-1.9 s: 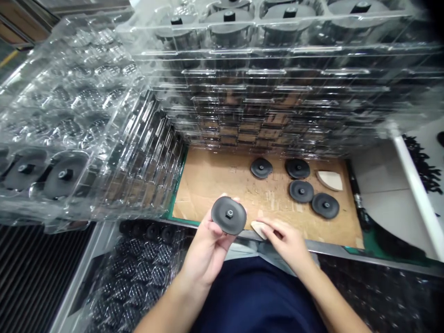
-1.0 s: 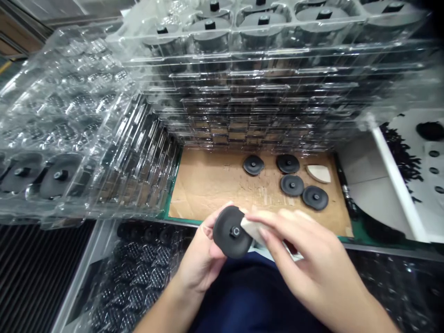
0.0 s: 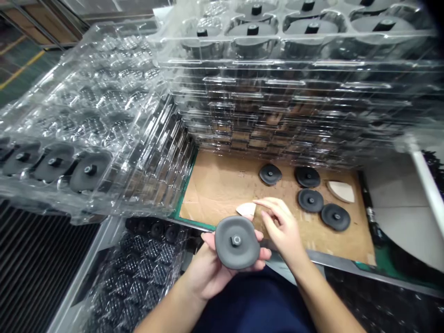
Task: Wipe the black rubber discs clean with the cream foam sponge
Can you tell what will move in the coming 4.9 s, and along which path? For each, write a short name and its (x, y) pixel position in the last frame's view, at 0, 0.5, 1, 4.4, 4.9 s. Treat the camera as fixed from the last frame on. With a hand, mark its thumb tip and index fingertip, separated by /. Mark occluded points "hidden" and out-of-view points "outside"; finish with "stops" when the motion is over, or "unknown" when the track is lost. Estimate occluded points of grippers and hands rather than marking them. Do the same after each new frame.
black rubber disc: (237, 242) (243, 238) (242, 256) (113, 129) (113, 129)
left hand: (210, 232)/(252, 229) (246, 262)/(216, 204) (253, 284)/(233, 202) (236, 178)/(240, 171) (237, 179)/(240, 172)
right hand: (261, 211)/(251, 205) (268, 222)/(260, 220) (253, 265)/(245, 249) outside unknown

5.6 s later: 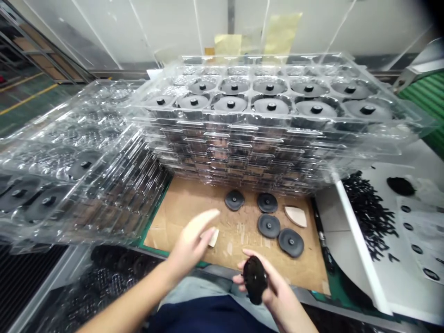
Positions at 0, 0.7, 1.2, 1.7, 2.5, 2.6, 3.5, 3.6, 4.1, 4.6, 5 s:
black rubber disc: (255, 279) (217, 257) (178, 269) (168, 273) (173, 253) (178, 251) (203, 266) (203, 269) (198, 279) (189, 309) (173, 272)
cream foam sponge: (212, 237) (212, 237) (212, 237) (212, 237) (208, 232) (210, 230) (189, 284) (198, 297) (207, 260) (191, 248) (228, 253)
left hand: (212, 230)/(218, 214) (187, 266)/(193, 248) (162, 268)/(189, 248) (156, 272)/(177, 257) (158, 248)/(178, 239) (162, 248)/(181, 234) (208, 282)/(215, 250) (205, 281)/(213, 246) (194, 303)/(208, 246) (190, 287)/(204, 272) (152, 276)/(193, 252)
right hand: (267, 296)/(244, 255) (240, 248)/(208, 241) (166, 304)/(172, 243) (162, 302)/(161, 243) (209, 234)/(205, 226) (210, 236)/(207, 226) (200, 282)/(186, 270) (195, 286)/(180, 281) (208, 284)/(194, 277) (193, 257)/(182, 252) (223, 255)/(223, 246)

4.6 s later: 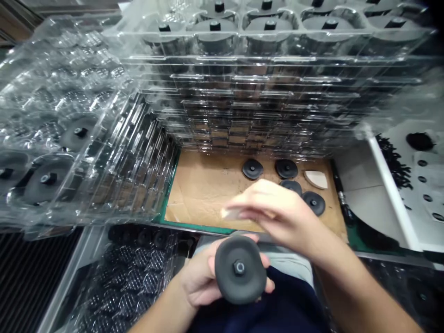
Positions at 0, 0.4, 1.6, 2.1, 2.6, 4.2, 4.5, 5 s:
black rubber disc: (240, 269) (219, 238) hidden (223, 236) (216, 235) (240, 258) (234, 234) (237, 238)
cream foam sponge: (232, 214) (251, 218) (221, 225) (217, 235) (214, 242) hidden (260, 282) (248, 235)
left hand: (237, 250)/(245, 236) (200, 245)/(231, 218) unknown
right hand: (240, 222)/(226, 218) (248, 221)/(245, 212) (231, 258)/(207, 252) (243, 220)/(238, 221) (213, 244)/(198, 239) (257, 250)/(231, 245) (267, 272)/(251, 265) (264, 252)/(249, 227)

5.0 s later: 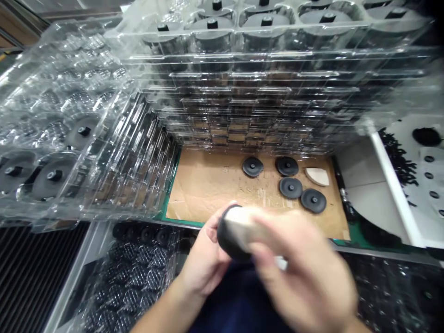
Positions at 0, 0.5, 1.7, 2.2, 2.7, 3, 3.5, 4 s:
black rubber disc: (235, 232) (224, 232) (239, 240) (240, 236) (241, 240) (237, 235) (239, 250) (233, 233)
cream foam sponge: (244, 228) (232, 250) (227, 225) (238, 251) (234, 211) (240, 219) (248, 231) (211, 214)
left hand: (235, 240)/(233, 206) (222, 247)/(229, 208) (240, 239)/(237, 214) (246, 249)/(244, 211) (247, 244)/(251, 221) (239, 243)/(245, 213) (232, 258)/(250, 224) (229, 239)/(234, 213)
right hand: (260, 245)/(245, 220) (243, 252)/(221, 244) (234, 230)/(220, 224) (257, 256)/(235, 248) (254, 215)/(234, 220) (261, 240)/(250, 238) (253, 226)/(232, 234) (238, 221)/(217, 220)

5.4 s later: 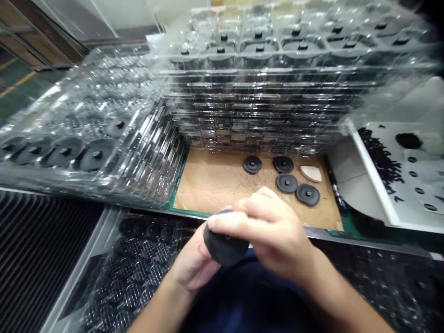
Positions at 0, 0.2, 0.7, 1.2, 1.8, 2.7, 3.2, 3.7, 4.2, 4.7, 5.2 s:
black rubber disc: (226, 239) (217, 315) outside (216, 256) (216, 197) (232, 196) (229, 199) (232, 197) (229, 193) (218, 189) (236, 205)
cream foam sponge: hidden (273, 249) outside (267, 276) (239, 197) (220, 185) (253, 190) (251, 190) (250, 190) (239, 186) (231, 191)
left hand: (231, 237)/(235, 211) outside/(224, 262) outside/(221, 331) (195, 272)/(214, 234) (204, 201)/(215, 184) (222, 194)/(241, 187) (222, 199)/(237, 183) (231, 197)/(238, 188) (226, 197)/(229, 183) (211, 192)/(217, 175) (241, 223)/(197, 168)
right hand: (243, 218)/(220, 225) (276, 249)/(261, 238) outside/(261, 319) (269, 273)/(257, 261) (240, 196)/(230, 187) (232, 178)/(216, 186) (255, 184)/(247, 182) (238, 188)/(217, 196) (250, 187)/(242, 184) (243, 182)/(236, 180) (250, 194)/(242, 195)

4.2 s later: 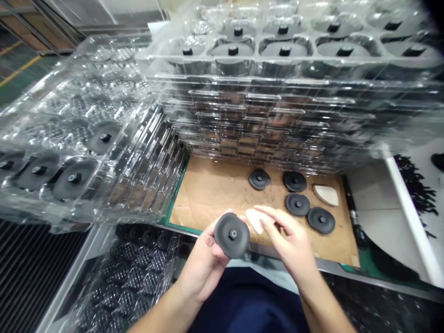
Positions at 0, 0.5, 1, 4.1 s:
black rubber disc: (232, 236) (219, 231) (239, 247) (287, 234)
cream foam sponge: (255, 220) (243, 211) (233, 213) (233, 213)
left hand: (228, 251)/(232, 216) (210, 245)/(218, 205) (245, 277)/(194, 219) (154, 256)/(162, 254)
right hand: (256, 220)/(247, 214) (248, 210)/(240, 206) (255, 225)/(246, 223) (294, 239)/(269, 228)

